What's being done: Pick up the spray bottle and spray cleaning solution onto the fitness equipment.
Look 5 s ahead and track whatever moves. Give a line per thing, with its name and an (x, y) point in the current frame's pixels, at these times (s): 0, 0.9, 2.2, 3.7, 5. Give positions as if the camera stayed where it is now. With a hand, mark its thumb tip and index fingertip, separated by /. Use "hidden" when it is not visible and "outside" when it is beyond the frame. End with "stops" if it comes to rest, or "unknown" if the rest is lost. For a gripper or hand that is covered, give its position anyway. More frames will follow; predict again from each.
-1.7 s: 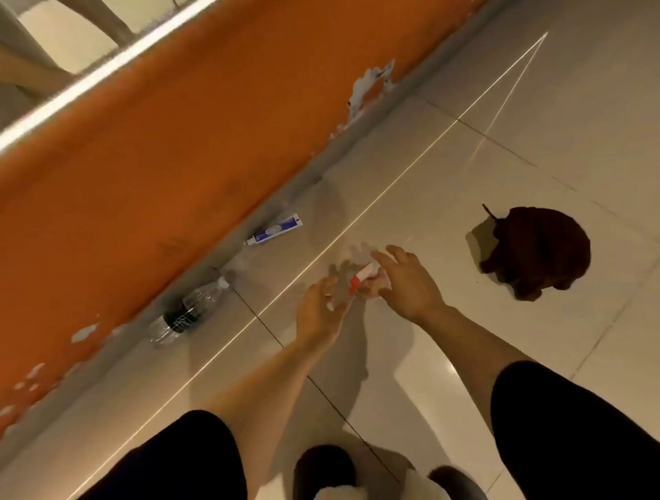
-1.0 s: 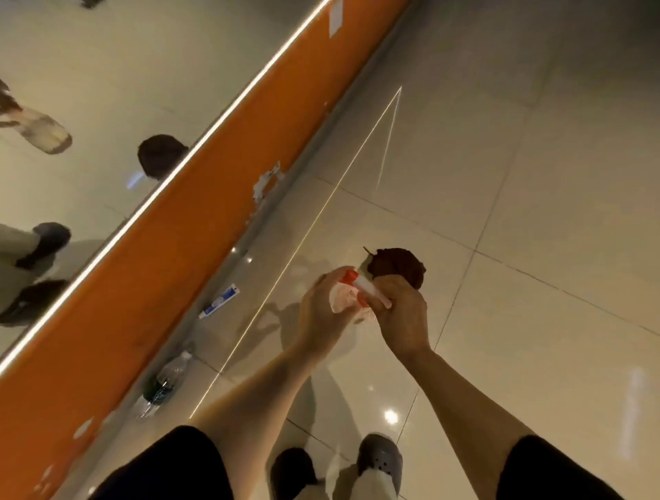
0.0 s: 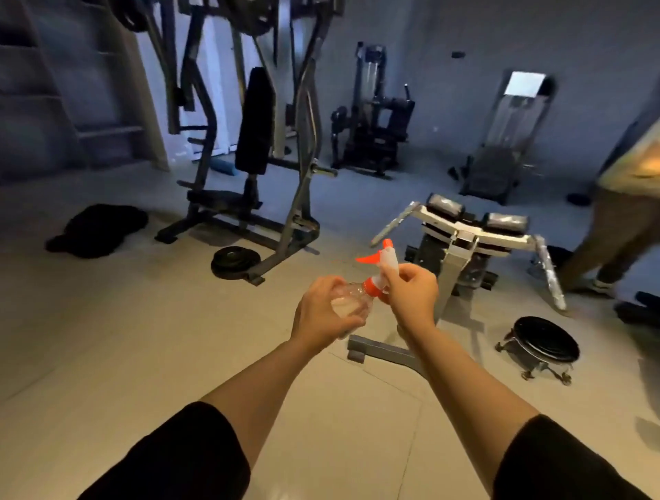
pink clear spray bottle: (360, 296) (361, 250) (388, 228) (481, 230) (498, 273)
left hand: (369, 320)/(346, 283) (368, 254)/(368, 246) (395, 229)/(393, 225) (488, 233)/(488, 229) (501, 274)/(508, 274)
right hand: (384, 258)/(379, 278) (373, 232)/(372, 232) (397, 212)/(397, 214) (495, 215)/(497, 217) (523, 262)/(524, 263)

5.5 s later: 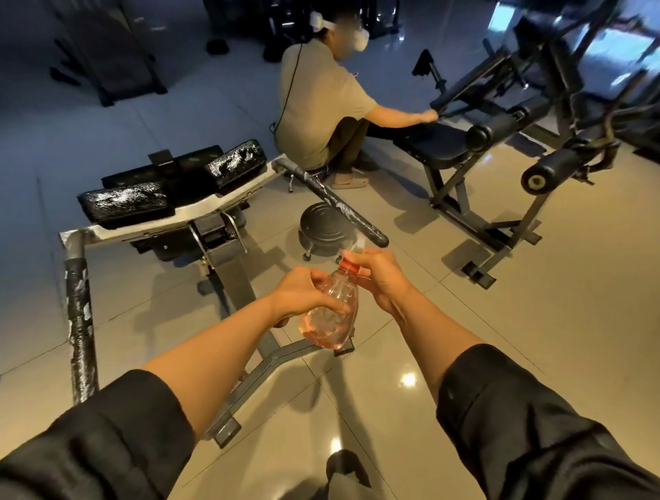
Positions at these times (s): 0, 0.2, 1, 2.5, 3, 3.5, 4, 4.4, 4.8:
pink clear spray bottle: (334, 303) (314, 278) (163, 306) outside outside outside outside (46, 171) (64, 144)
left hand: (349, 309)/(343, 291) (329, 282)/(322, 264) (180, 303)/(158, 292) outside outside outside outside (40, 172)/(70, 164) (56, 143)/(86, 140)
right hand: (341, 256)/(341, 256) (315, 231)/(316, 233) (135, 257)/(137, 255) outside outside outside outside/(10, 216) (55, 147)/(62, 153) (69, 121)/(78, 132)

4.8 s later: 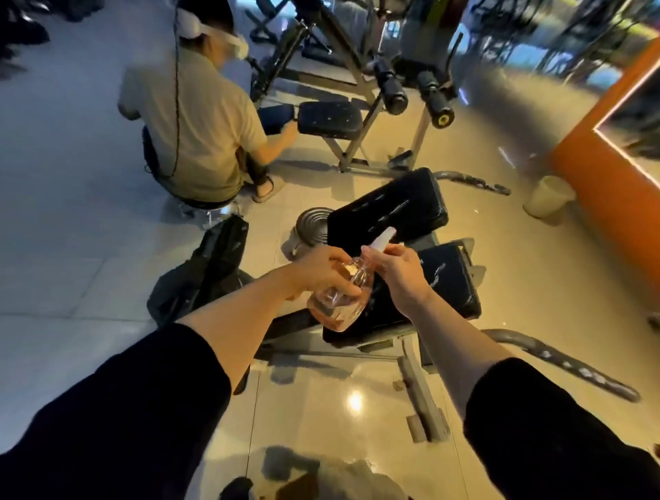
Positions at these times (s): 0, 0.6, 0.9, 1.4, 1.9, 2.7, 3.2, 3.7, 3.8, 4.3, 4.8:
pink clear spray bottle: (345, 290) (326, 257) (287, 268) (257, 302) (227, 332) (154, 335) (159, 331) (176, 356) (190, 378) (229, 469) (218, 491)
left hand: (359, 291)/(356, 265) (335, 261)/(338, 239) (289, 272)/(298, 255) (253, 307)/(280, 292) (227, 338)/(249, 322) (162, 340)/(172, 312) (167, 329)/(176, 304) (186, 359)/(182, 335) (201, 379)/(193, 355) (240, 461)/(223, 443) (232, 483)/(213, 467)
right hand: (359, 251)/(361, 259) (343, 222)/(347, 231) (303, 235)/(307, 246) (283, 269)/(297, 276) (260, 308)/(265, 313) (158, 295)/(176, 297) (166, 286)/(180, 288) (176, 318)/(189, 318) (187, 340)/(195, 340) (210, 428)/(215, 420) (201, 449)/(207, 448)

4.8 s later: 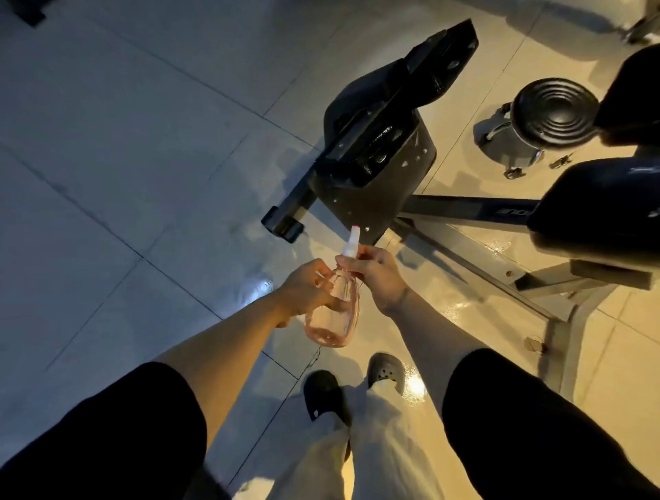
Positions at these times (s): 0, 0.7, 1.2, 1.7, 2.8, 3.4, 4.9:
pink clear spray bottle: (335, 302) (381, 269) (406, 231) (405, 232) (369, 295) (360, 244) outside
left hand: (351, 304)/(339, 280) (398, 272)/(387, 254) (422, 233)/(409, 213) (422, 233)/(409, 213) (395, 297)/(376, 280) (381, 249)/(370, 215) outside
right hand: (335, 257)/(338, 261) (386, 235)/(390, 231) (415, 195)/(425, 191) (414, 196)/(414, 194) (377, 261)/(379, 260) (372, 192)/(378, 191) outside

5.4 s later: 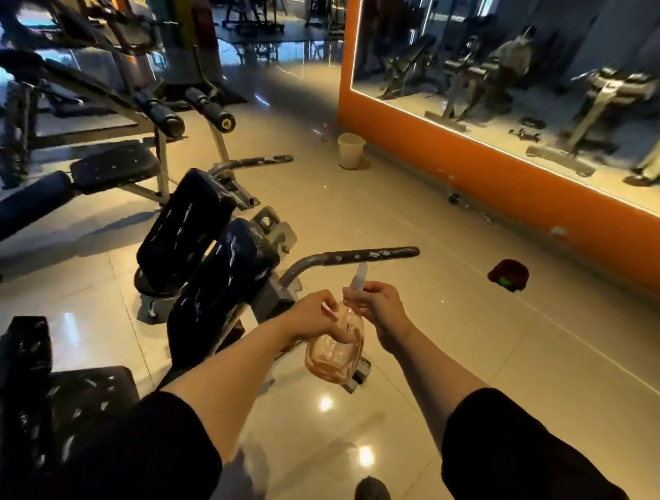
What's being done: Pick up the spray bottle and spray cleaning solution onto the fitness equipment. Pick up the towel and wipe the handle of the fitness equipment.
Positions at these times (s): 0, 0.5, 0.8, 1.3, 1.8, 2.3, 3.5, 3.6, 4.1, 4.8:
pink clear spray bottle: (337, 339) (440, 291) (481, 246) (548, 208) (569, 207) (529, 207) (487, 256) stops
dark reddish-brown towel: (508, 274) (508, 274) (508, 274) (508, 274) (508, 274) (508, 274) (508, 274) (508, 274) (518, 270) (527, 258)
left hand: (350, 337)/(342, 310) (466, 287)/(455, 269) (503, 247)/(490, 228) (560, 198)/(553, 175) (580, 185)/(576, 183) (535, 193)/(534, 192) (511, 275)/(516, 270) (515, 279)/(519, 273) (521, 277)/(522, 274) (526, 245)/(529, 245)
right hand: (342, 293)/(343, 298) (459, 253)/(460, 251) (511, 207)/(512, 209) (567, 189)/(567, 177) (581, 192)/(578, 185) (536, 203)/(543, 189) (523, 276)/(529, 276) (515, 281)/(525, 280) (532, 267)/(529, 273) (521, 268)/(528, 270)

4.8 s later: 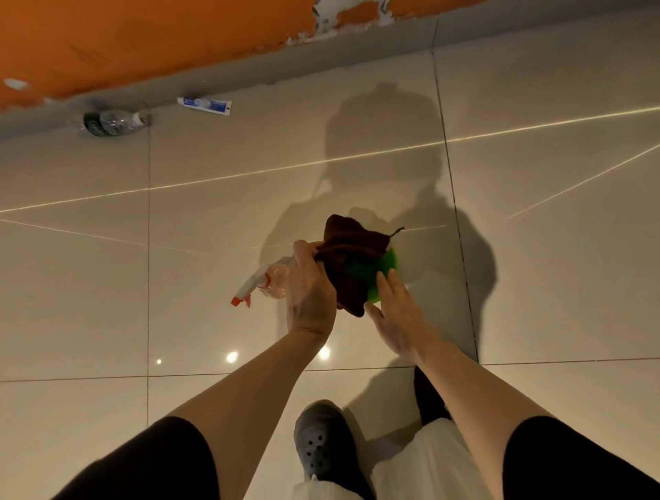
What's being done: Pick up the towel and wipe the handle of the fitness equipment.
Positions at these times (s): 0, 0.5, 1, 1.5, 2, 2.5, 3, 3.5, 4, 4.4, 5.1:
dark reddish-brown towel: (351, 260) (252, 216) hidden hidden hidden hidden hidden hidden hidden hidden hidden
left hand: (312, 254)/(321, 252) (121, 117)/(107, 111) unknown
right hand: (363, 300)/(378, 268) (275, 155)/(271, 176) unknown

